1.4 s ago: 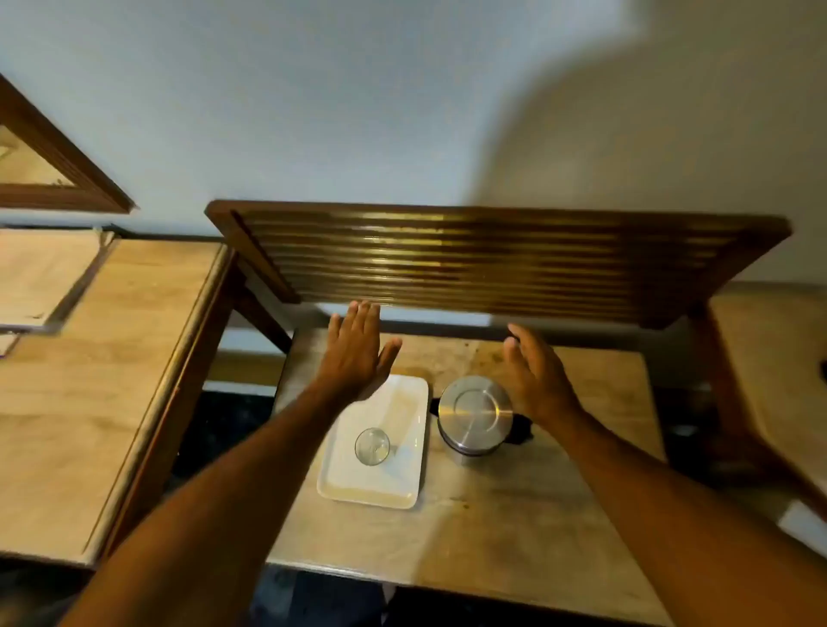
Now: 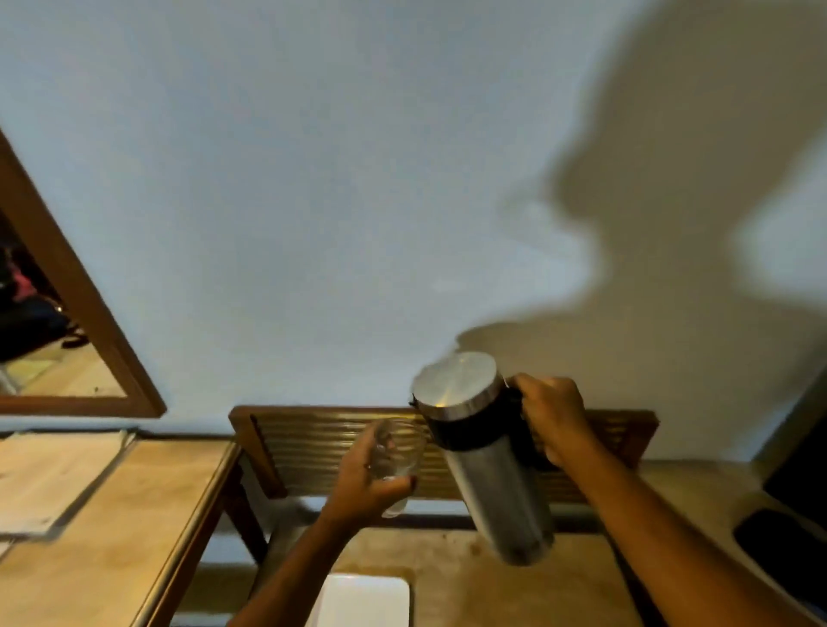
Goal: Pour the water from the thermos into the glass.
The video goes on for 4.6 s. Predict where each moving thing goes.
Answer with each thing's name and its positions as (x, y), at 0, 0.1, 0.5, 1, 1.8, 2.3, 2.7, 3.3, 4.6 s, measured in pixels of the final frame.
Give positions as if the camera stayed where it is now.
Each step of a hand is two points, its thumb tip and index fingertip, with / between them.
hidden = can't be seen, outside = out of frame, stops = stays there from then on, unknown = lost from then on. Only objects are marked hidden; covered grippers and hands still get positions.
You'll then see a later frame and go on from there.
clear drinking glass: (397, 463) (395, 424) (381, 352) (391, 342) (412, 344) (407, 342) (404, 345) (404, 341) (368, 335)
steel thermos with blue band: (483, 455) (491, 420) (530, 326) (555, 252) (567, 215) (563, 218) (551, 217) (548, 215) (517, 242)
left hand: (417, 481)/(408, 432) (421, 440)/(408, 392) (411, 354)/(391, 305) (419, 343)/(403, 289) (437, 341)/(421, 283) (430, 338)/(415, 286) (430, 343)/(413, 287) (428, 341)/(410, 285) (403, 335)/(386, 278)
right hand: (511, 382)/(516, 404) (512, 328)/(527, 351) (497, 200)/(510, 220) (462, 155)/(472, 175) (437, 145)/(469, 148) (432, 146)/(466, 147) (422, 149)/(455, 148) (421, 149)/(453, 150) (444, 140)/(480, 152)

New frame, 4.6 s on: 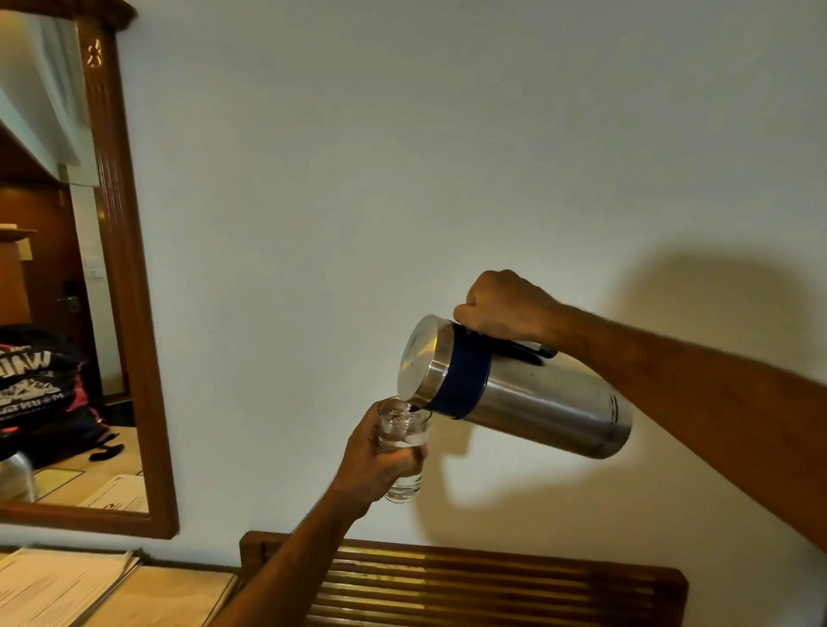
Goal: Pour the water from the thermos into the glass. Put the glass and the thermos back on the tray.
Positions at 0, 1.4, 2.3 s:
clear drinking glass: (403, 451) outside outside
steel thermos with blue band: (512, 388) outside outside
left hand: (427, 456)/(416, 409) outside outside
right hand: (462, 317)/(486, 326) outside outside

